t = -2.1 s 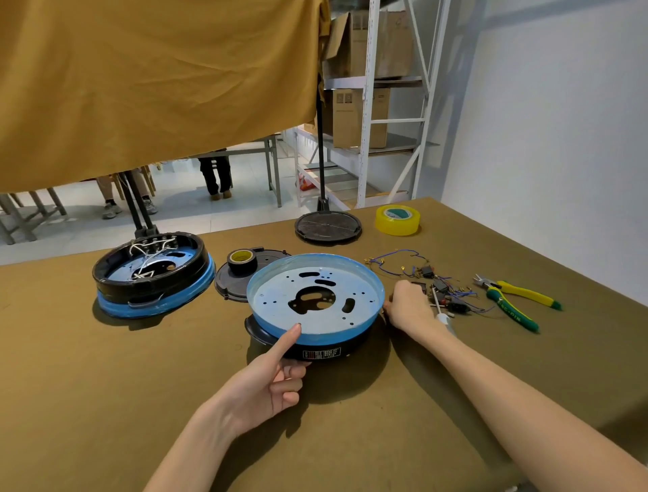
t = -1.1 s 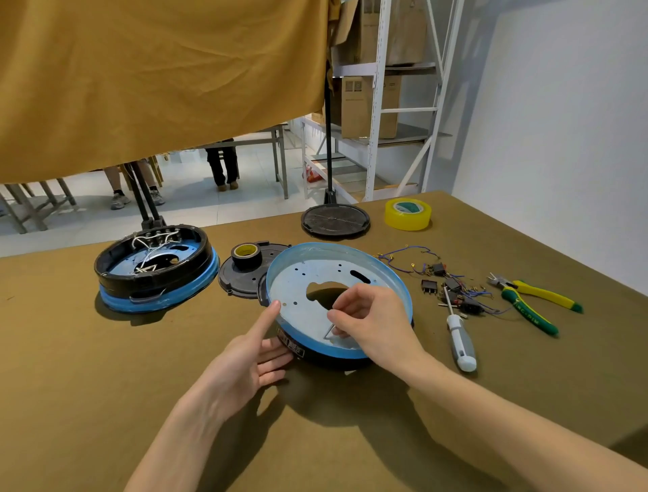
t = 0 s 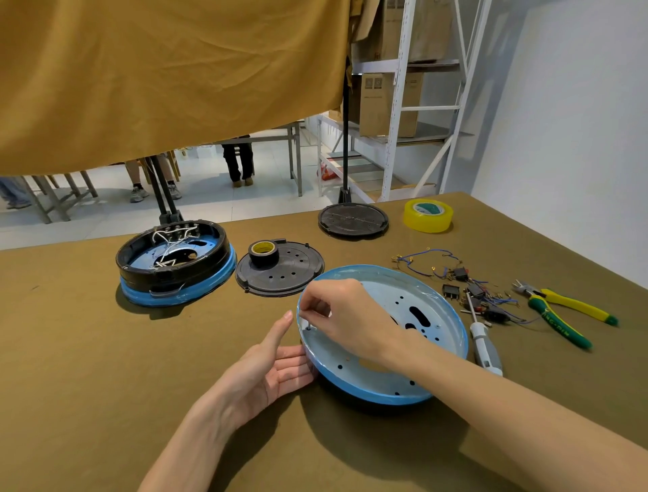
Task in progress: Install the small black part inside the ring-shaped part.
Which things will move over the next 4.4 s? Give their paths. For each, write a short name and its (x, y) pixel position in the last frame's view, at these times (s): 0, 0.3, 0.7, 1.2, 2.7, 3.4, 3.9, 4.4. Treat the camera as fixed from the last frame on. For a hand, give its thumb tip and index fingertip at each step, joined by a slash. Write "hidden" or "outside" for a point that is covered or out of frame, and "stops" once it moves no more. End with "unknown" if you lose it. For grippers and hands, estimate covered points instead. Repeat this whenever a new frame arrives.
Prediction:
gray and white screwdriver: (481, 336) (481, 336) (481, 336) (481, 336) (369, 267) (344, 261) (335, 262) (318, 263)
left hand: (298, 312)/(310, 353) (293, 332)/(313, 354) (300, 346)/(311, 353) (311, 319)/(316, 354) (311, 307)/(317, 348) stops
right hand: (306, 309)/(306, 308) (311, 316)/(305, 319) (315, 326)/(303, 325) (316, 332)/(303, 334) (380, 247)/(396, 235) (344, 236)/(358, 201) (331, 235)/(343, 202) (292, 237)/(312, 222)

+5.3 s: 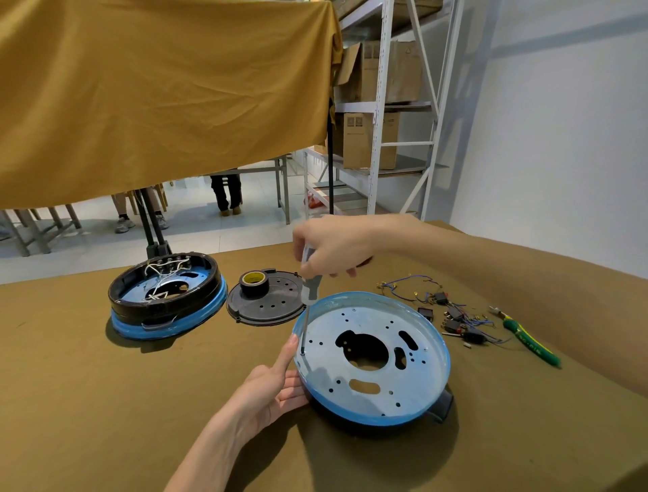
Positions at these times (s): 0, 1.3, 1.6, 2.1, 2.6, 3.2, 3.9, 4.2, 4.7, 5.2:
gray and white screwdriver: (310, 287) (311, 291) (312, 290) (323, 294) (313, 291) (307, 293) (307, 291) (311, 292) (310, 292) (305, 293)
right hand: (298, 267)/(303, 255) (292, 271)/(297, 254) (306, 275)/(301, 257) (292, 260)/(308, 252) (292, 271)/(309, 255) (278, 273)/(303, 263) (300, 277)/(301, 264) (302, 282)/(304, 266) (288, 272)/(313, 266) (295, 277)/(297, 264)

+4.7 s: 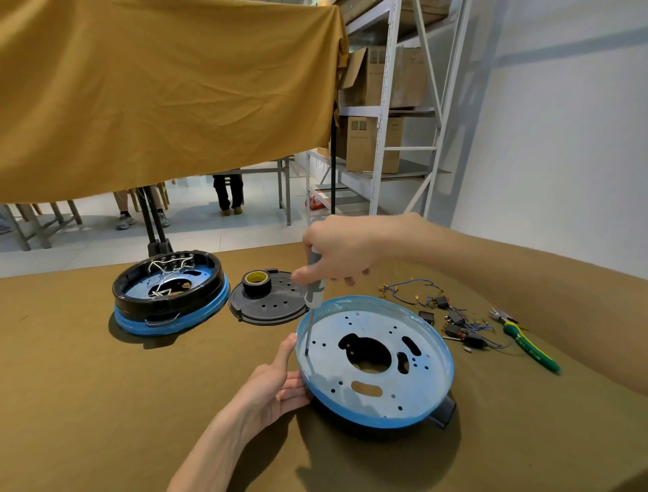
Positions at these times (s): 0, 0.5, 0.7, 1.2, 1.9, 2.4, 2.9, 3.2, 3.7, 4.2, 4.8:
blue and black ring-shaped housing: (375, 364) (377, 372) stops
gray and white screwdriver: (315, 292) (311, 293) (319, 295) (315, 296) (317, 299) (320, 298) (321, 301) (323, 300) (321, 301) (327, 298) (328, 301)
left hand: (297, 334)/(308, 374) (307, 344)/(312, 380) stops
right hand: (294, 272)/(319, 267) (301, 277)/(302, 265) (309, 277)/(324, 265) (296, 279)/(324, 273) (297, 280)/(321, 274) (312, 287)/(321, 274) (306, 286)/(333, 276) (317, 291)/(321, 275) (312, 288)/(326, 277) (313, 281)/(335, 275) (318, 287)/(333, 281)

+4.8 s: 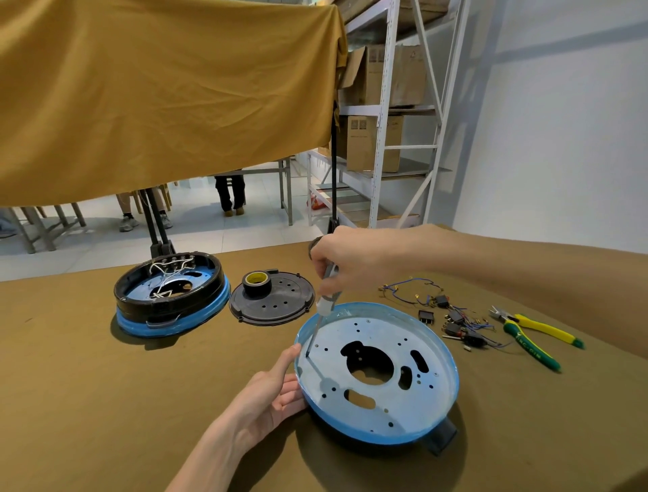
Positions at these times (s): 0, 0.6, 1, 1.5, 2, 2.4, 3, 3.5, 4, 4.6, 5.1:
gray and white screwdriver: (326, 301) (324, 306) (323, 304) (306, 299) (313, 300) (316, 301) (319, 299) (314, 300) (311, 299) (316, 299) (321, 299)
right hand: (316, 287)/(330, 281) (313, 294)/(332, 282) (315, 293)/(329, 278) (291, 289)/(306, 275) (310, 292)/(313, 273) (312, 293)/(318, 278) (323, 289)/(314, 279) (302, 289)/(323, 280) (306, 289)/(315, 279) (310, 293)/(319, 282) (304, 281)/(334, 282)

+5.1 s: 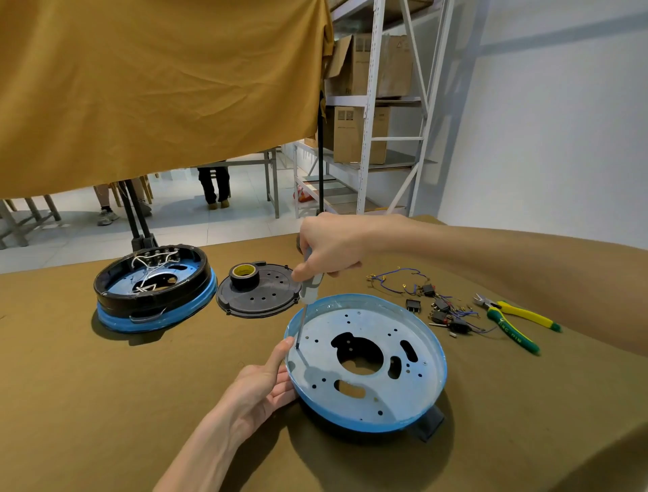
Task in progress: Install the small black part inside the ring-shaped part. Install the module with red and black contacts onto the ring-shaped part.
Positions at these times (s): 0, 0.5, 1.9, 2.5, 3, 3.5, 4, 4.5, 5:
blue and black ring-shaped housing: (366, 365) (363, 365) (354, 365) (356, 355) (353, 312) (349, 366) (354, 374) (332, 362) (335, 359)
gray and white screwdriver: (311, 288) (442, 297) (463, 376) stops
left hand: (296, 338)/(302, 362) (290, 333)/(295, 354) (295, 341)/(293, 333) (437, 412)/(410, 379) (327, 284)/(343, 285) (290, 341)/(303, 346) (296, 336)/(294, 321) (272, 338)/(263, 318) (309, 344)/(307, 378)
right hand: (293, 271)/(323, 272) (448, 298)/(441, 302) (444, 319)/(449, 318) (420, 330)/(415, 337) (392, 291)/(385, 299) (401, 318)/(400, 316) (396, 302)/(400, 320) (453, 334)/(456, 333) (396, 325)/(397, 325)

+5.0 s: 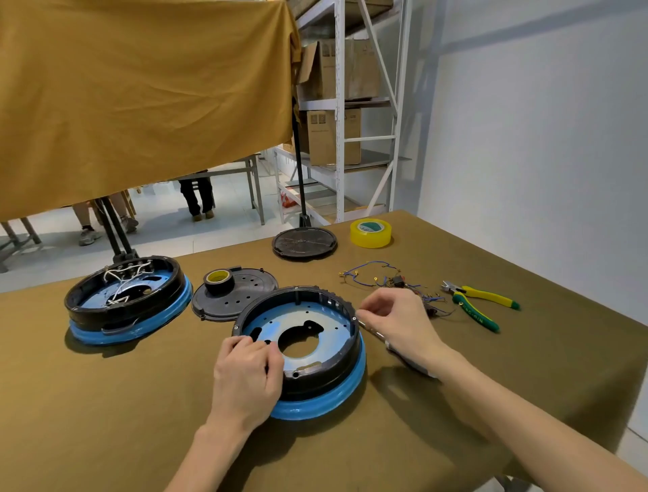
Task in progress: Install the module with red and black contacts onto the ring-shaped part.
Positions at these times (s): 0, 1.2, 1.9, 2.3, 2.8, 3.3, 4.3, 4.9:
blue and black ring-shaped housing: (300, 351) (289, 351) (294, 325) (302, 309) (283, 325) (287, 319) (285, 321) (299, 335)
small silver screw: hidden hidden hidden hidden hidden hidden (304, 316) (261, 348)
left hand: (272, 338)/(274, 371) (310, 362)/(311, 358) (308, 319)/(313, 307) (239, 293)/(249, 292) (251, 335)/(279, 387) (273, 346)/(285, 370) (274, 354)/(283, 377) (240, 331)/(252, 359)
right hand: (358, 314)/(358, 314) (327, 369)/(318, 366) (345, 308)/(355, 325) (264, 275)/(269, 283) (261, 363)/(261, 351) (358, 319)/(353, 314) (312, 308)/(301, 309) (267, 337)/(266, 330)

